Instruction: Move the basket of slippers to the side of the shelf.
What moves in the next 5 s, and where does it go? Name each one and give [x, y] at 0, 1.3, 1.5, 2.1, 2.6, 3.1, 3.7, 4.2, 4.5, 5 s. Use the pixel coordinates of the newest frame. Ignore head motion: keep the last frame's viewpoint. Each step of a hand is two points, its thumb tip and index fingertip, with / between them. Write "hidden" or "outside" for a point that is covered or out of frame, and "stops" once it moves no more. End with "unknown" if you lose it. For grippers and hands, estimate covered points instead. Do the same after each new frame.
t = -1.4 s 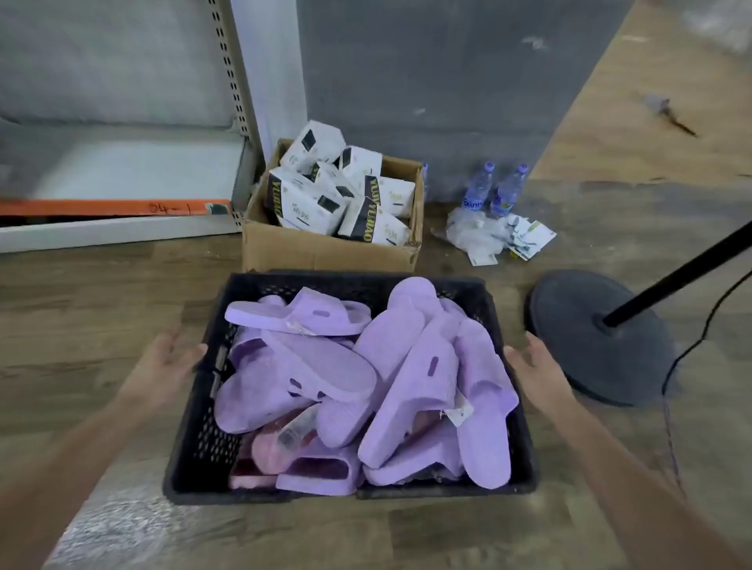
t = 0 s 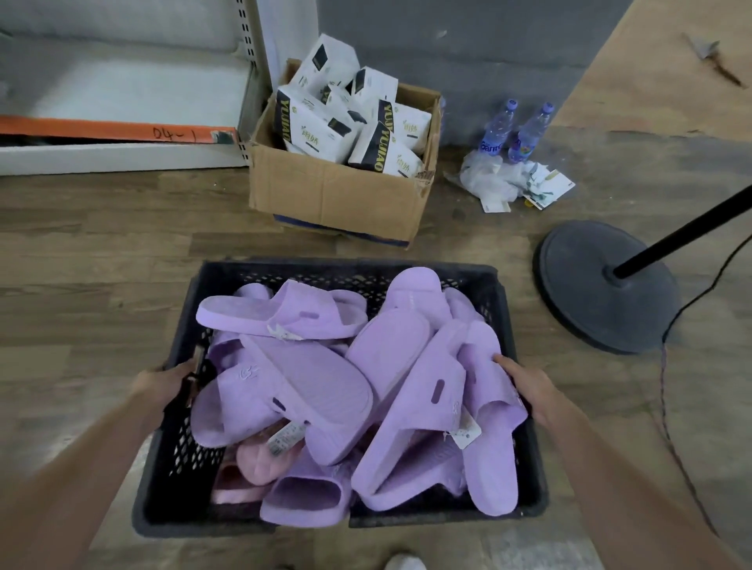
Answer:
black plastic basket: [345, 397] outside outside hidden hidden hidden hidden hidden hidden hidden
purple quilted slipper: [282, 314] outside outside hidden hidden hidden hidden hidden hidden hidden
purple quilted slipper: [309, 383] outside hidden hidden hidden hidden hidden hidden hidden hidden
purple quilted slipper: [414, 411] outside outside hidden hidden hidden hidden hidden hidden hidden
purple quilted slipper: [490, 417] outside outside hidden hidden hidden hidden hidden hidden hidden
purple quilted slipper: [381, 364] [367, 530] outside hidden hidden hidden hidden hidden hidden hidden
purple quilted slipper: [416, 300] [396, 288] [241, 261] hidden hidden hidden hidden hidden hidden hidden
left hand: [195, 363]/[194, 371] outside unknown
right hand: [488, 356]/[494, 373] [649, 349]/[647, 382] [562, 286]/[559, 334] unknown

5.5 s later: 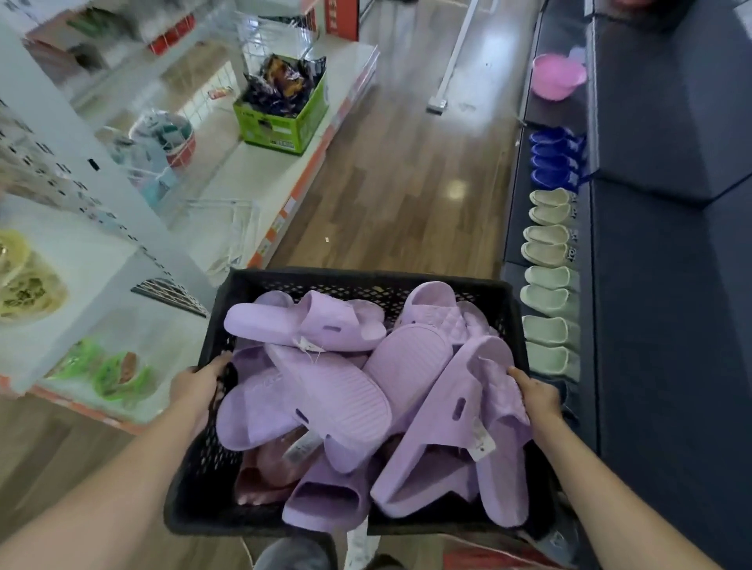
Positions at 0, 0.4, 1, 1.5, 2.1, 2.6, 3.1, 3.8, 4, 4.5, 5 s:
black plastic basket: [365, 400] [361, 276] [377, 170] [381, 110] [403, 57] [412, 35] [422, 44] [412, 89] [413, 87] [414, 80] [417, 68]
purple quilted slipper: [304, 323] [322, 218] [346, 130] [359, 78] [383, 33] [395, 16] [406, 27] [398, 73] [399, 71] [401, 64] [404, 54]
purple quilted slipper: [330, 391] [332, 237] [363, 122] [368, 58] [396, 9] outside [418, 8] [406, 62] [408, 59] [410, 53] [411, 39]
purple quilted slipper: [432, 423] [409, 279] [420, 160] [414, 96] [430, 41] [438, 20] [446, 33] [432, 83] [432, 80] [434, 73] [437, 60]
purple quilted slipper: [502, 435] [463, 282] [462, 154] [448, 91] [459, 34] [461, 13] [466, 27] [448, 79] [447, 77] [448, 69] [449, 56]
purple quilted slipper: [401, 376] [389, 245] [403, 136] [402, 75] [422, 25] [430, 7] [439, 22] [425, 72] [426, 70] [428, 63] [428, 50]
purple quilted slipper: [432, 313] [424, 216] [430, 128] [429, 76] [441, 32] [448, 15] [454, 29] [440, 77] [441, 75] [441, 67] [441, 62]
left hand: [231, 347]/[225, 369] [267, 220]/[260, 244] [299, 132]/[292, 140] [319, 81]/[311, 88] [351, 31]/[345, 42] [368, 9]/[361, 24] [381, 21]/[378, 30] [378, 68]/[374, 78] [378, 67]/[376, 72] [380, 62]/[376, 68] [384, 56]/[375, 57]
right hand: [506, 370]/[507, 394] [482, 267]/[484, 288] [473, 168]/[477, 191] [465, 105]/[470, 126] [471, 58]/[469, 65] [473, 35]/[471, 42] [475, 49]/[475, 58] [461, 96]/[458, 99] [460, 96]/[458, 96] [461, 85]/[459, 86] [460, 69]/[467, 75]

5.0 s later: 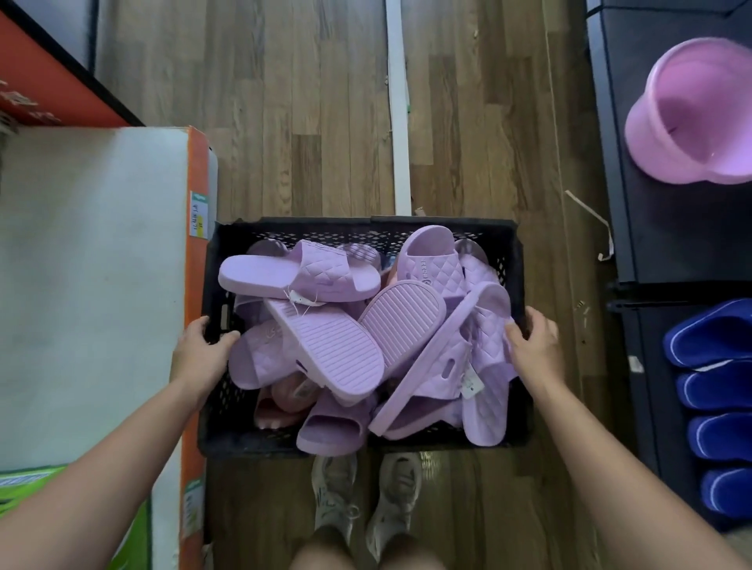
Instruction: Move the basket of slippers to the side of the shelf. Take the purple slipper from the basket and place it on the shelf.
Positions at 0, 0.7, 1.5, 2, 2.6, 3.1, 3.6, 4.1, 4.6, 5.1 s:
purple quilted slipper: [300, 274] [300, 274] [289, 276] [275, 330] [192, 402] [121, 424] [61, 446] hidden hidden hidden
purple quilted slipper: [330, 347] [330, 347] [330, 347] [330, 347] [330, 347] [306, 334] [315, 339] hidden hidden hidden
left hand: [234, 328]/[207, 315] [269, 321]/[259, 285] [302, 274]/[306, 286] [274, 360]/[282, 372] [165, 381]/[187, 353] [93, 400]/[104, 378] outside/[83, 354] unknown
right hand: [510, 317]/[526, 306] [366, 323]/[368, 295] [368, 299]/[375, 274] [350, 294]/[353, 290] [298, 308]/[292, 298] [360, 391]/[343, 343] [375, 254]/[380, 269] unknown

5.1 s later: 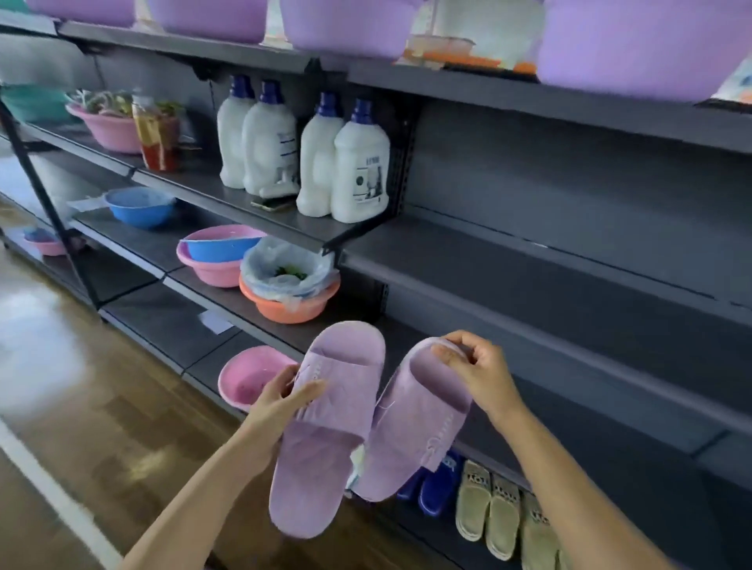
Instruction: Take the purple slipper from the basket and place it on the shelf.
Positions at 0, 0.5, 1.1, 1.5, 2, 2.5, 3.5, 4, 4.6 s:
purple quilted slipper: [328, 425] [414, 290] [388, 245] [391, 246] [395, 242] [396, 235] [392, 230] stops
purple quilted slipper: [412, 417] [485, 304] [447, 263] [439, 264] [436, 258] [434, 249] stops
left hand: [333, 390]/[326, 365] [436, 247]/[426, 260] [402, 207]/[397, 220] [405, 207]/[397, 208] [410, 218]/[402, 207] [403, 215]/[397, 205] [283, 388]/[268, 364] outside outside
right hand: [434, 349]/[432, 349] [514, 232]/[513, 236] [457, 207]/[459, 214] [443, 215]/[447, 215] [435, 231]/[443, 225] [439, 232]/[454, 220] [367, 378]/[362, 343] outside/[152, 536] outside

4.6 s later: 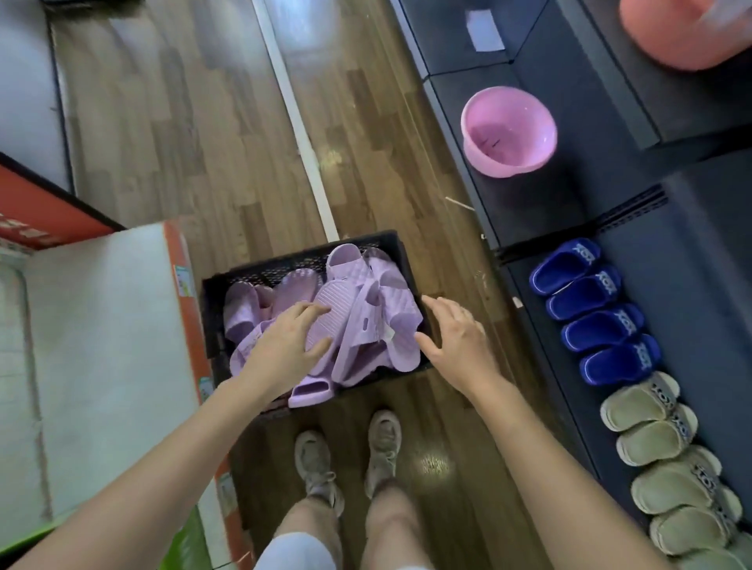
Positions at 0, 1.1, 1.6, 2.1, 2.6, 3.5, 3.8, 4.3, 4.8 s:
purple quilted slipper: [360, 331] [371, 321] [345, 319] [315, 332] [327, 343] [408, 207] [543, 122] outside hidden
purple quilted slipper: [401, 320] [401, 320] [398, 318] [394, 320] [395, 333] [552, 234] outside outside hidden
left hand: [330, 334]/[331, 305] [373, 297]/[366, 289] [326, 289]/[334, 278] [294, 302]/[303, 291] [301, 312]/[312, 317] [365, 112]/[383, 130] outside outside unknown
right hand: [415, 329]/[424, 291] [407, 325]/[411, 304] [408, 311]/[416, 303] [394, 309]/[412, 308] [394, 324]/[415, 320] [551, 212]/[581, 198] outside outside unknown

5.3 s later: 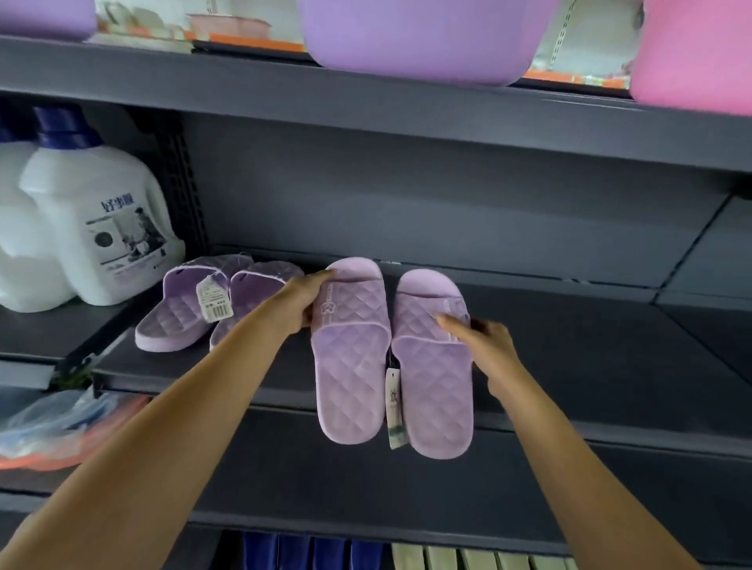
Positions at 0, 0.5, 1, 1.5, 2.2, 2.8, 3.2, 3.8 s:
purple quilted slipper: [350, 349] [339, 336] [332, 323] [336, 323] [364, 424] hidden hidden hidden
purple quilted slipper: [432, 361] [408, 341] [398, 330] [403, 330] [447, 428] hidden hidden hidden
left hand: [347, 268]/[343, 284] [367, 280]/[351, 261] [360, 318]/[356, 272] [344, 345]/[333, 305] outside unknown
right hand: [435, 315]/[442, 328] [412, 301]/[419, 300] [398, 301]/[412, 283] [425, 358]/[438, 318] outside/[427, 561] unknown

